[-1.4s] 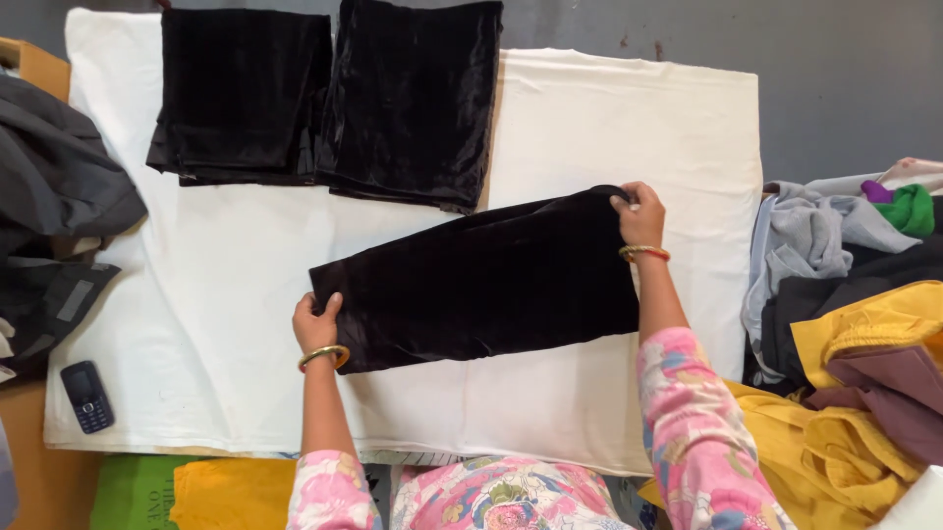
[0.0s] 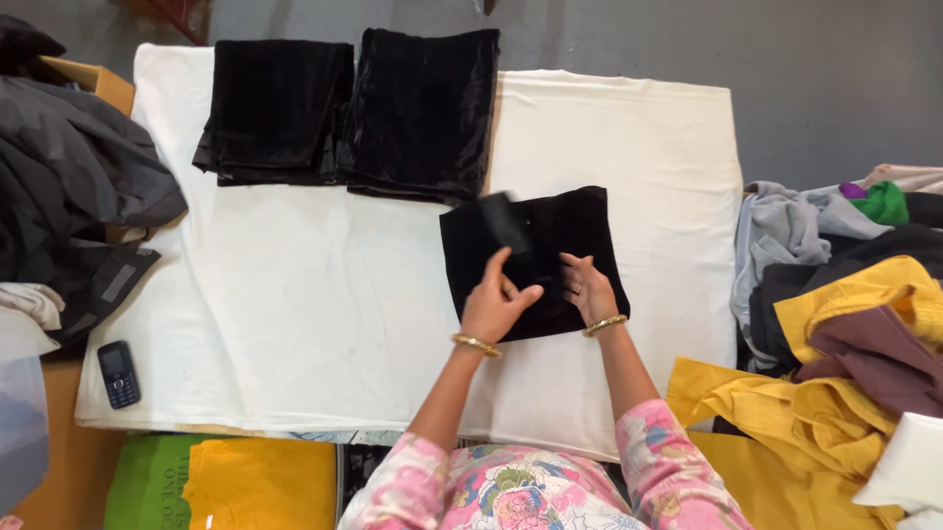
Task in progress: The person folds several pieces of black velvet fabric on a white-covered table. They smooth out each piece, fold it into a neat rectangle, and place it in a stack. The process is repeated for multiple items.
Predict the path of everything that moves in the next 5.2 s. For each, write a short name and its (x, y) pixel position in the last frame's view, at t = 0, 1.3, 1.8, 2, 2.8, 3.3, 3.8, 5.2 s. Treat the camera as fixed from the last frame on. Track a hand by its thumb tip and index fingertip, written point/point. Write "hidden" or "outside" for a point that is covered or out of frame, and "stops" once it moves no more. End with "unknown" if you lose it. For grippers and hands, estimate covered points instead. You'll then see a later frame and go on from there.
black velvet garment with satin waistband: (533, 265) (528, 273) (541, 304) (546, 302) (540, 336) (475, 318) (254, 107) (215, 92)
left hand: (532, 289)/(499, 253) (495, 313)/(470, 286) (467, 306)/(439, 281) (484, 266)/(459, 238) (493, 329)/(475, 314) (437, 317)/(422, 284) (203, 120)/(175, 75) unknown
right hand: (584, 257)/(561, 255) (578, 294)/(610, 250) (599, 321)/(654, 313) (571, 329)/(603, 330) (577, 345)/(600, 324) (507, 329)/(520, 286) (315, 125)/(321, 74) (371, 285)/(354, 263)

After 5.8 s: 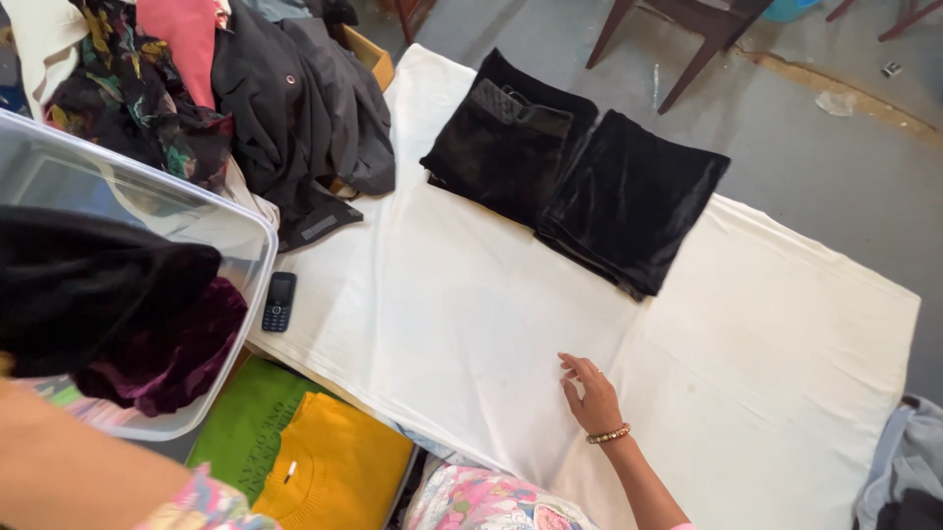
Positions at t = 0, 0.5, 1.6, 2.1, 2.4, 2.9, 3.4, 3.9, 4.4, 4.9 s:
black velvet short-sleeved dress: (96, 287) (523, 365) (651, 413) (617, 396) (627, 395) (626, 396) (631, 395) (639, 400) stops
left hand: (154, 310)/(166, 305) (624, 434)/(636, 423) (495, 368)/(494, 345) (458, 342)/(441, 318) (466, 339)/(457, 311) (471, 371)/(459, 348) (515, 386)/(531, 340) (524, 383)/(541, 333) (538, 387)/(529, 324) (550, 424)/(552, 396)
right hand: (565, 381)/(561, 354) (662, 387)/(652, 371) (702, 472)/(692, 437) (694, 479)/(691, 457) (732, 476)/(729, 462) (625, 451)/(627, 418) (534, 386)/(544, 352) (546, 398)/(557, 389) (554, 391)/(567, 369) (556, 406)/(568, 396)

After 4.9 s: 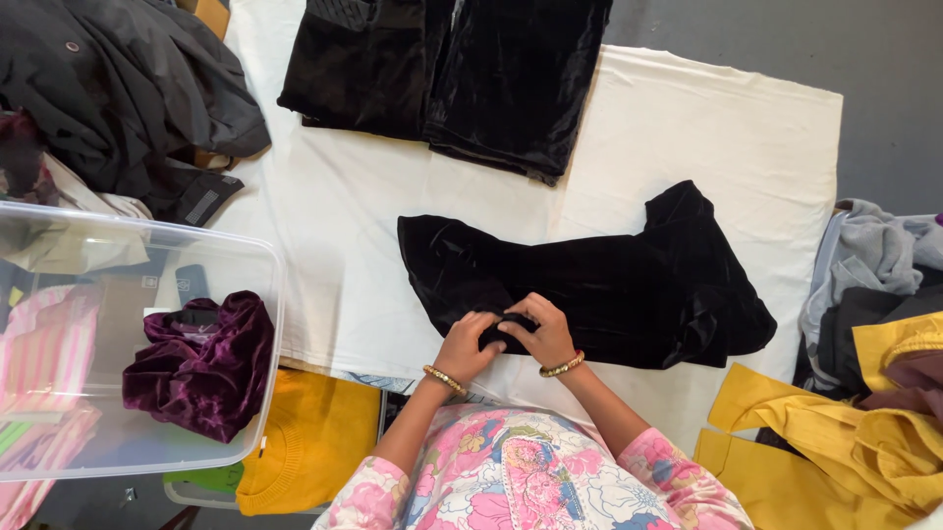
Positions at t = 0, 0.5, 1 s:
black velvet short-sleeved dress: (582, 291) (565, 296) (543, 278)
left hand: (501, 344)/(496, 317) (386, 295)/(390, 295) (325, 236)/(322, 235)
right hand: (500, 326)/(509, 312) (558, 345)/(560, 299) (678, 343)/(708, 309)

